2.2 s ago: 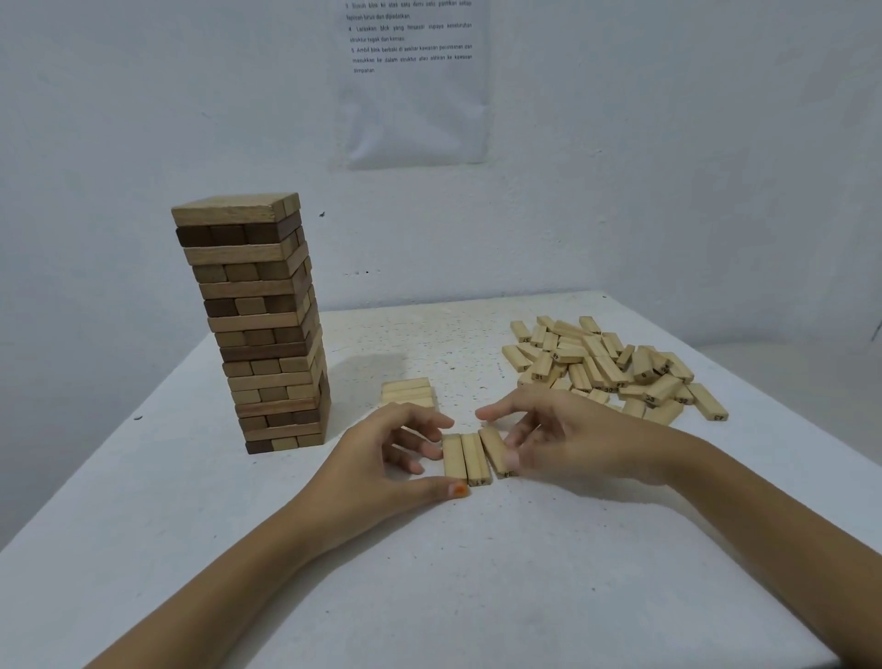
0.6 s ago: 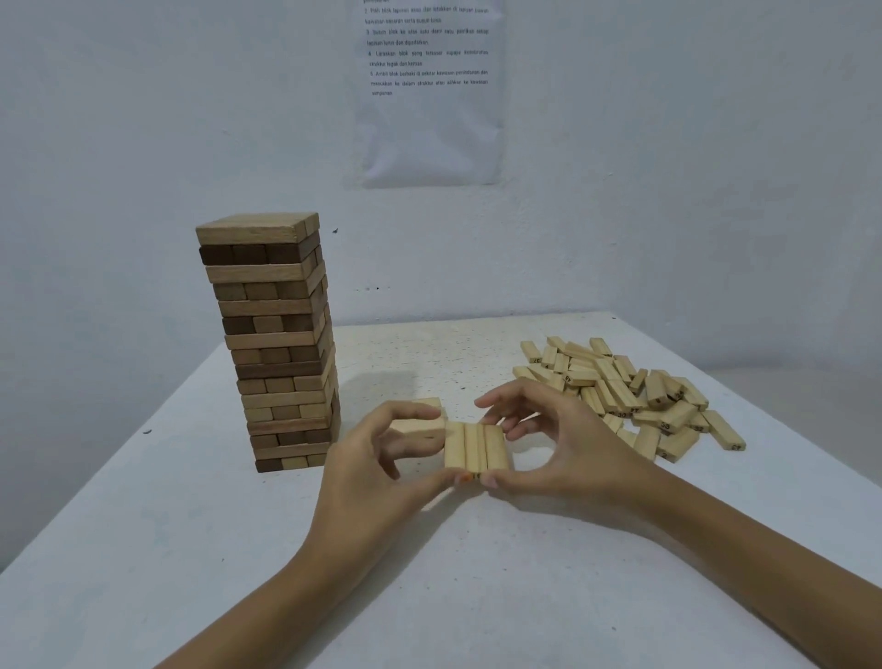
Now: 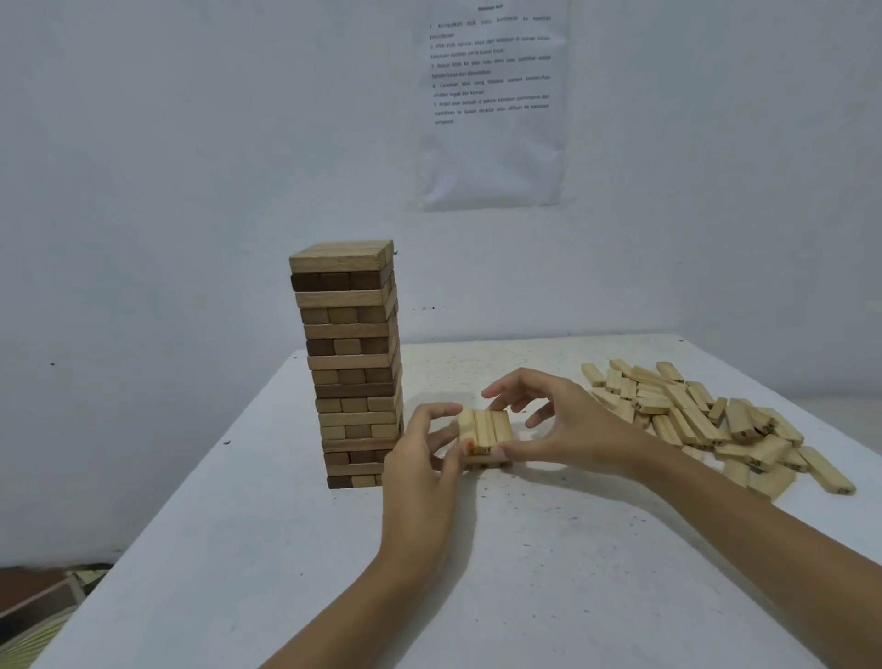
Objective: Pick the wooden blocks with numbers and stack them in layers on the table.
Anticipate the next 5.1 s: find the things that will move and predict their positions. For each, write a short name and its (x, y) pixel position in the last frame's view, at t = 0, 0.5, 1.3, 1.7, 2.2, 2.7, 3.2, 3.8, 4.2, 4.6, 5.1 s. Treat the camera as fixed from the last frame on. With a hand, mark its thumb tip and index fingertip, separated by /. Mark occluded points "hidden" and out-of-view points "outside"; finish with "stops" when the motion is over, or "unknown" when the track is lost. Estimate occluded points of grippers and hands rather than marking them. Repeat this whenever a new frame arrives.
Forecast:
light numbered wooden block: hidden hidden hidden hidden hidden hidden hidden hidden hidden (701, 463) (656, 437)
left hand: (462, 440)/(469, 413) (446, 433)/(461, 408) (454, 442)/(459, 405) (453, 441)/(460, 406) (456, 442)/(461, 407) (457, 444)/(463, 409) (490, 435)/(489, 400) (672, 454)/(682, 442) (743, 479)/(709, 479) (710, 454)/(708, 413) (658, 447)/(675, 419)
right hand: (493, 450)/(484, 396) (490, 451)/(482, 401) (487, 455)/(479, 404) (488, 453)/(478, 405) (485, 458)/(478, 398) (484, 458)/(477, 398) (513, 397)/(500, 377) (779, 442)/(758, 445) (765, 494)/(741, 467) (749, 462)/(759, 458) (697, 467)/(721, 449)

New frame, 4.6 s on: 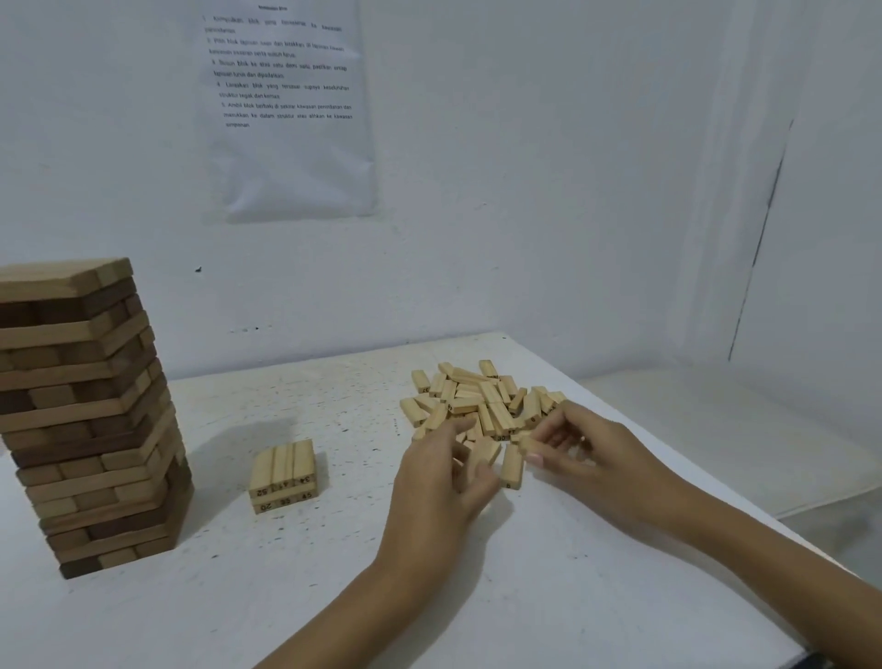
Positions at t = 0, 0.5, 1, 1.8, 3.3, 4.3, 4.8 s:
light numbered wooden block: (481, 458) (443, 440) (353, 531) (325, 643) (339, 640) stops
light numbered wooden block: hidden (516, 458) (431, 566) outside outside (320, 623) (336, 610)
light numbered wooden block: hidden hidden (468, 485) (420, 545) (346, 591) (335, 583) (335, 583)
left hand: (488, 448)/(487, 409) (448, 448)/(460, 419) (339, 492)/(360, 481) (304, 584)/(294, 545) (308, 652)/(264, 561) (313, 639)/(291, 544) (189, 646)/(313, 550)
right hand: (526, 447)/(533, 442) (491, 459)/(513, 438) (436, 498)/(481, 533) (410, 531)/(393, 499) (344, 649)/(359, 524) (379, 650)/(383, 525) outside/(332, 528)

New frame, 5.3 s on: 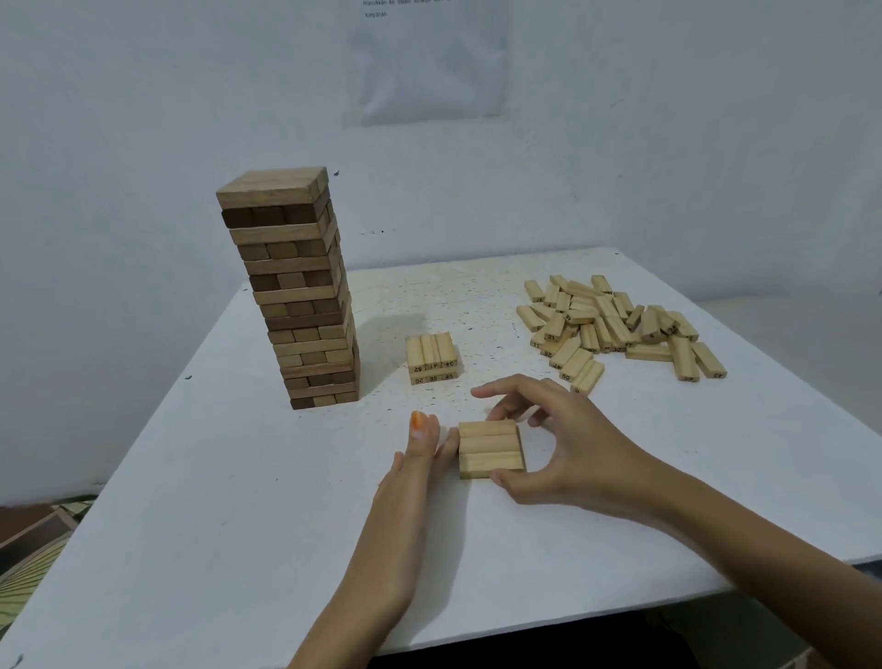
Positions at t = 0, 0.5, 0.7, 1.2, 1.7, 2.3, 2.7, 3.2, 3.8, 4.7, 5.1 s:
light numbered wooden block: (491, 463) (445, 338) (437, 339) (431, 350) stops
light numbered wooden block: (489, 444) (445, 326) (436, 327) (430, 337) stops
light numbered wooden block: (488, 428) (445, 316) (434, 317) (427, 327) stops
left hand: (424, 436)/(480, 431) (375, 300)/(412, 302) (375, 302)/(407, 302) (373, 308)/(404, 308) (380, 307)/(407, 311) (382, 311)/(427, 317) (379, 315)/(405, 321) (381, 312)/(416, 309) (396, 315)/(423, 316) (398, 327)/(422, 325) (410, 325)/(431, 328)
right hand: (493, 478)/(473, 396) (446, 354)/(437, 290) (439, 353)/(430, 296) (434, 362)/(423, 305) (433, 370)/(422, 314) (428, 377)/(422, 312) (431, 369)/(427, 303) (428, 362)/(430, 302) (448, 365)/(460, 319) (449, 357)/(455, 322) (435, 359)/(459, 317)

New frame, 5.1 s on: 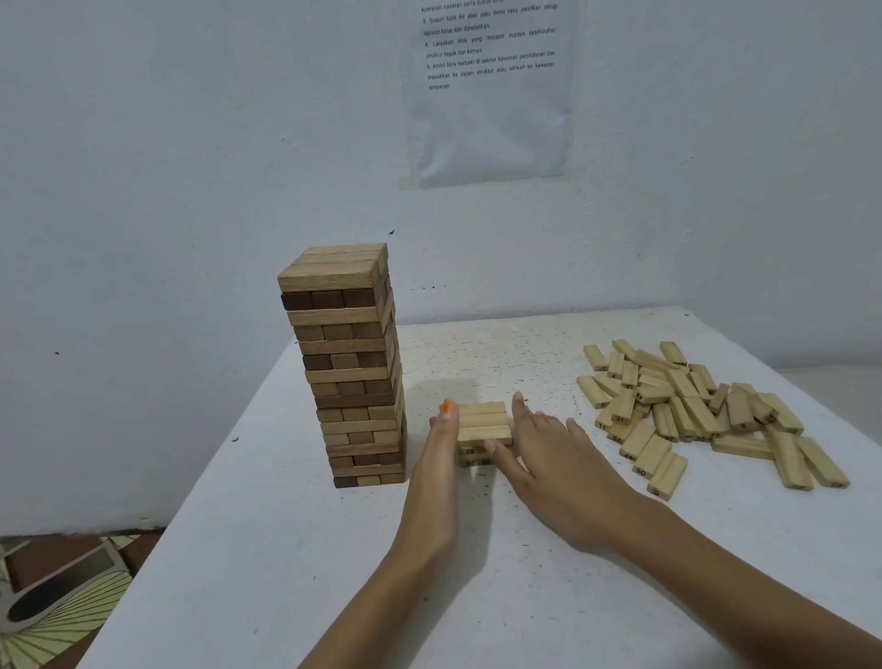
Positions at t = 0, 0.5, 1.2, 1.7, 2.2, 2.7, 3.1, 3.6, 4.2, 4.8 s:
light numbered wooden block: (667, 476) (667, 476) (667, 476) (667, 476) (667, 476) (667, 476) (667, 476) (671, 458) (599, 388) (599, 393)
left hand: (465, 407)/(485, 402) (455, 413)/(491, 417) (463, 414)/(468, 409) (465, 414)/(471, 408) (466, 414)/(469, 409) (547, 452)/(556, 413) (707, 465)/(695, 450) (692, 448)/(679, 437) (595, 386)/(615, 385) (593, 393)/(615, 386)
right hand: (489, 441)/(515, 391) (487, 456)/(507, 401) (495, 442)/(509, 395) (500, 443)/(509, 397) (508, 440)/(511, 390) (591, 402)/(563, 415) (741, 446)/(705, 438) (722, 447)/(686, 443) (644, 478)/(650, 462) (653, 391)/(637, 373)

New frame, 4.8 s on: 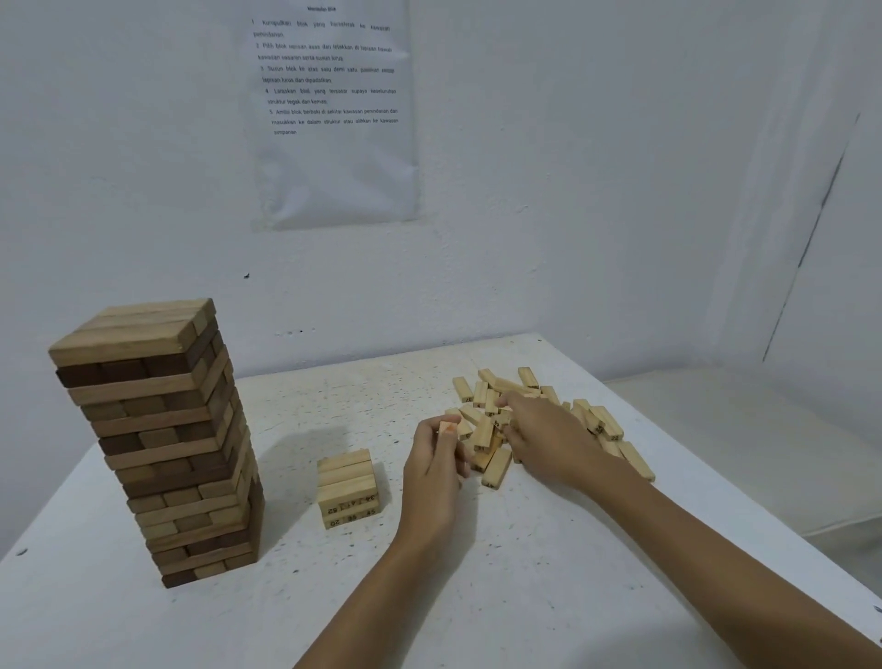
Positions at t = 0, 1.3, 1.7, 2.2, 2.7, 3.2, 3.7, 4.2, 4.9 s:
light numbered wooden block: (456, 429) (375, 639) (370, 657) (382, 648) (384, 648) (385, 661) (389, 648) (385, 647) (337, 480)
light numbered wooden block: hidden (430, 624) (404, 640) (408, 644) (408, 644) (408, 644) (414, 639) (412, 637) (358, 474)
light numbered wooden block: hidden (469, 587) (449, 590) (447, 608) (437, 627) (436, 633) (440, 630) (436, 631) (377, 471)
left hand: (452, 429)/(470, 420) (369, 614)/(380, 563) (360, 625)/(356, 574) (358, 633)/(371, 606) (368, 638)/(370, 613) outside/(366, 602) outside/(388, 570) outside/(391, 575) (349, 501)/(332, 452)
right hand: (509, 418)/(496, 401) (415, 601)/(410, 577) (389, 626)/(394, 576) (435, 579)/(414, 572) (428, 599)/(420, 585) outside/(432, 578) outside/(411, 575) outside/(406, 580) (372, 504)/(363, 435)

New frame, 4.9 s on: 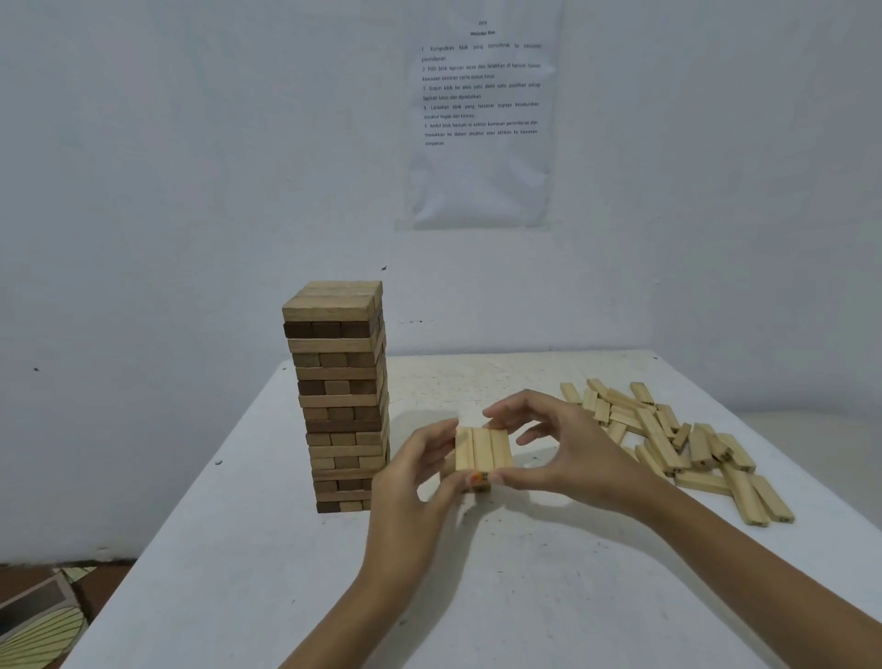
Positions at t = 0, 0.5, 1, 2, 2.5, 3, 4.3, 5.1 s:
light numbered wooden block: (464, 451) (445, 447) (448, 443) (447, 446) (449, 446) hidden (448, 446) (448, 446)
light numbered wooden block: (482, 450) (461, 444) (464, 441) (464, 444) (465, 444) hidden (464, 445) (464, 445)
light numbered wooden block: (500, 450) (476, 444) stops
left hand: (472, 471)/(463, 425) (451, 463)/(453, 426) (451, 456)/(454, 421) (453, 461)/(457, 428) (453, 462)/(447, 424) (472, 451)/(477, 415) (455, 495)/(434, 439) (633, 466)/(646, 446)
right hand: (491, 479)/(487, 417) (468, 468)/(461, 417) (469, 464)/(464, 416) (467, 470)/(459, 413) (466, 472)/(458, 413) (514, 413)/(490, 407) (515, 508)/(499, 443) (668, 453)/(644, 439)

